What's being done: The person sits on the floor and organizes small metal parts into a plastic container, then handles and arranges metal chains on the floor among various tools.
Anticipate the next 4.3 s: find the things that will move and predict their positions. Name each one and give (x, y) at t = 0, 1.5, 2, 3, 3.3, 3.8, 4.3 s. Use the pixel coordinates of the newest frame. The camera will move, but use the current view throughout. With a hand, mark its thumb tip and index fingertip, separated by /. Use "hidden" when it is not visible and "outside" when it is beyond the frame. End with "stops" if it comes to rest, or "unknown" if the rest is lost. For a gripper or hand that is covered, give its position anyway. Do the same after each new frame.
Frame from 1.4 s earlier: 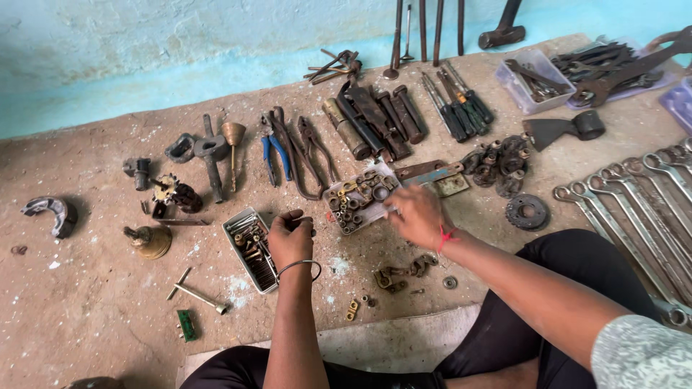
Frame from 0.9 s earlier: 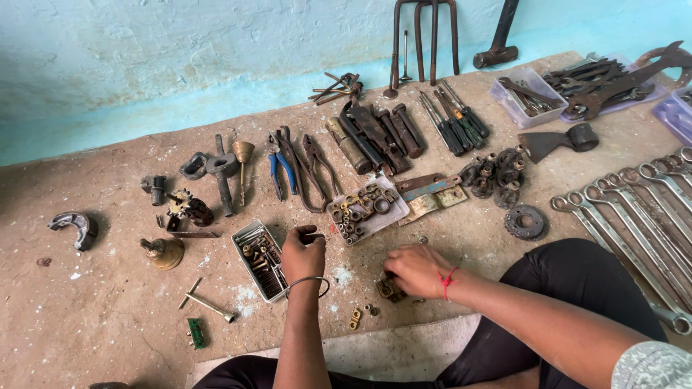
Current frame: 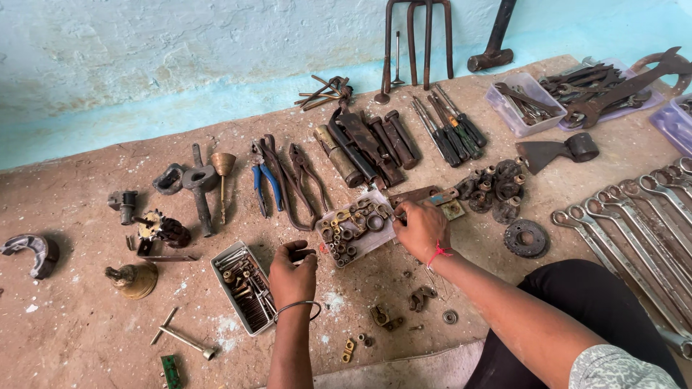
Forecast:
dark metal terminal clamp: (422, 297) (399, 234) (353, 260) hidden hidden hidden hidden
left hand: (311, 257)/(304, 247) (324, 255)/(318, 247) (363, 268)/(355, 252) (320, 252)/(312, 242) stops
right hand: (396, 224)/(399, 216) (386, 253)/(392, 235) (369, 264)/(361, 254) (379, 250)/(372, 245) (381, 245)/(367, 234) (384, 240)/(392, 226) (383, 241)/(388, 230)

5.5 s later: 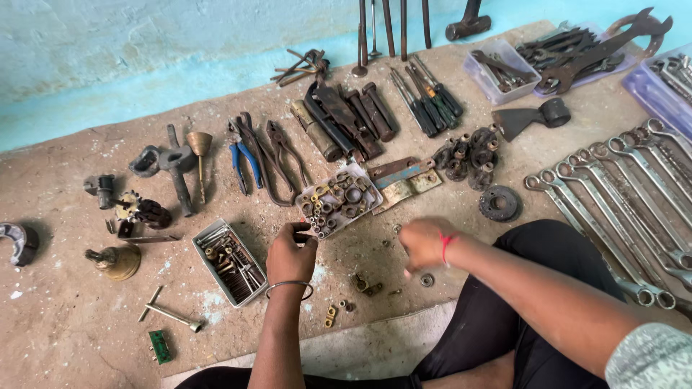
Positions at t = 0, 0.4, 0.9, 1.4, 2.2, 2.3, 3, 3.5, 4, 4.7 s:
tarnished brass terminal clamp: (367, 285) (367, 285) (367, 285) (367, 285) (362, 266) (367, 243) (362, 185) (366, 187) hidden hidden
round metal washer: (427, 280) (400, 239) (372, 196) (358, 194) hidden hidden hidden hidden hidden hidden
left hand: (312, 238)/(304, 227) (311, 240)/(302, 229) (307, 234)/(297, 223) (307, 232)/(299, 223) (314, 249)/(307, 239) (313, 248)/(306, 237) (310, 228)/(299, 220) (310, 227)/(300, 218) (310, 226)/(301, 217) (318, 271)/(314, 267)
right hand: (414, 277)/(428, 258) (402, 258)/(402, 244) (374, 207)/(368, 194) (359, 206)/(357, 192) (369, 277)/(365, 263) (366, 261)/(361, 246) (367, 196)/(363, 180) (370, 196)/(369, 184) (363, 199)/(362, 191) (352, 319)/(344, 306)

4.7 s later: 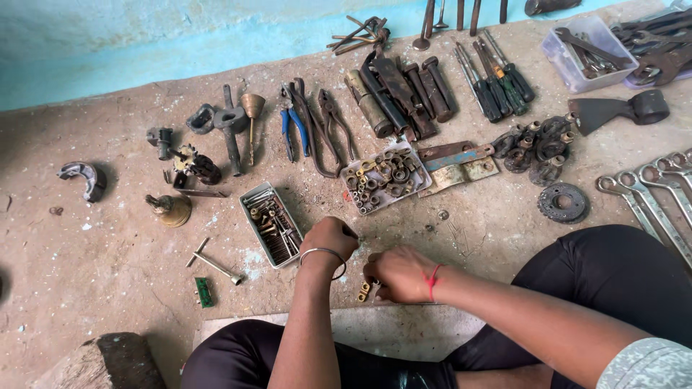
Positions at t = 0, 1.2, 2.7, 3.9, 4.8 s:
brass two-hole link: (364, 292) (364, 292) (364, 292) (377, 228) (396, 192)
small metal nut fitting: (374, 281) (376, 196) hidden hidden hidden
left hand: (353, 242)/(349, 238) (367, 204)/(364, 206) (356, 209)/(354, 205) (374, 225)/(374, 232) (360, 211)/(357, 208)
right hand: (382, 294)/(375, 281) (387, 201)/(384, 190) (391, 205)/(389, 192) (386, 233)/(384, 221) (407, 201)/(398, 193)

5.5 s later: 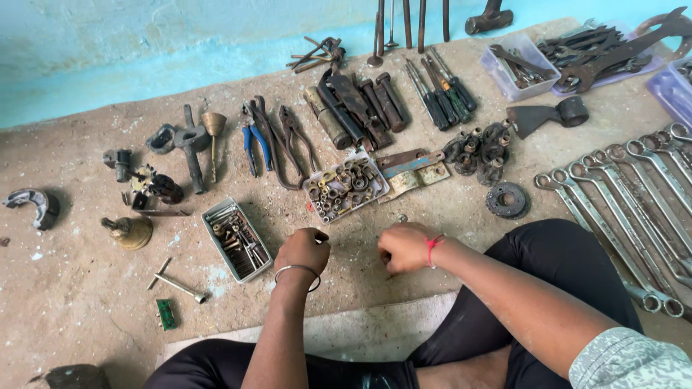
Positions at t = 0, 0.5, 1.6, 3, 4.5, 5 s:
clear plastic container of nuts and fittings: (346, 186) (346, 186) (346, 186) (340, 198) (568, 157) (606, 123)
small brass screw: (390, 276) (382, 232) hidden hidden hidden hidden
left hand: (324, 244)/(325, 237) (323, 238)/(322, 230) (314, 229)/(305, 219) (314, 229)/(311, 217) (516, 181)/(504, 154) (578, 153)/(568, 126)
right hand: (394, 269)/(394, 261) (385, 248)/(388, 245) (404, 224)/(406, 218) (375, 188)/(375, 182) (612, 171)/(606, 164) (639, 130)/(639, 121)

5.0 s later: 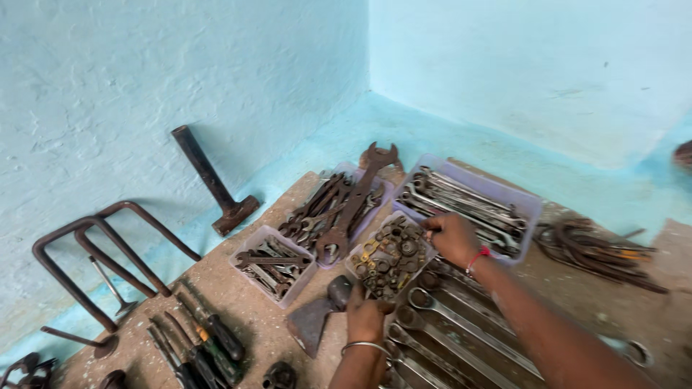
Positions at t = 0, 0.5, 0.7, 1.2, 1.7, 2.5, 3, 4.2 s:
left hand: (389, 301)/(366, 267) (404, 300)/(377, 275) (409, 303)/(379, 276) outside outside outside outside outside
right hand: (427, 236)/(422, 224) (426, 248)/(417, 234) (423, 247)/(418, 232) outside/(299, 388) outside outside outside outside

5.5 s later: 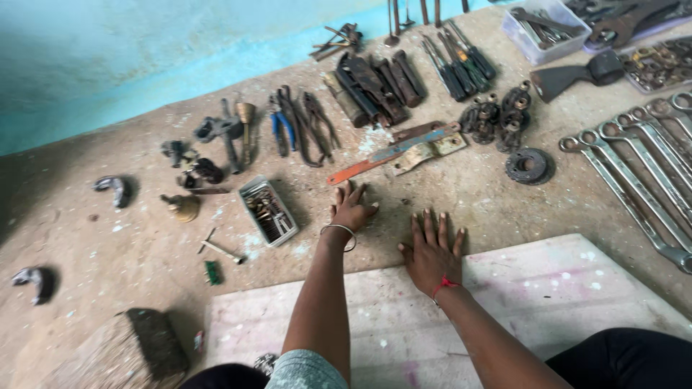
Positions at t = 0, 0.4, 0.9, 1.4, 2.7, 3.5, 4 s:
shiny silver chain: (266, 363) (266, 363) (266, 363) (266, 363) (255, 335) (237, 343) (225, 316)
left hand: (379, 210)/(365, 185) (301, 286)/(293, 253) outside outside outside outside (238, 340)/(222, 341)
right hand: (399, 244)/(416, 212) (340, 280)/(370, 244) outside outside (192, 352)/(204, 327) (186, 326)/(196, 310) (191, 316)/(193, 302)

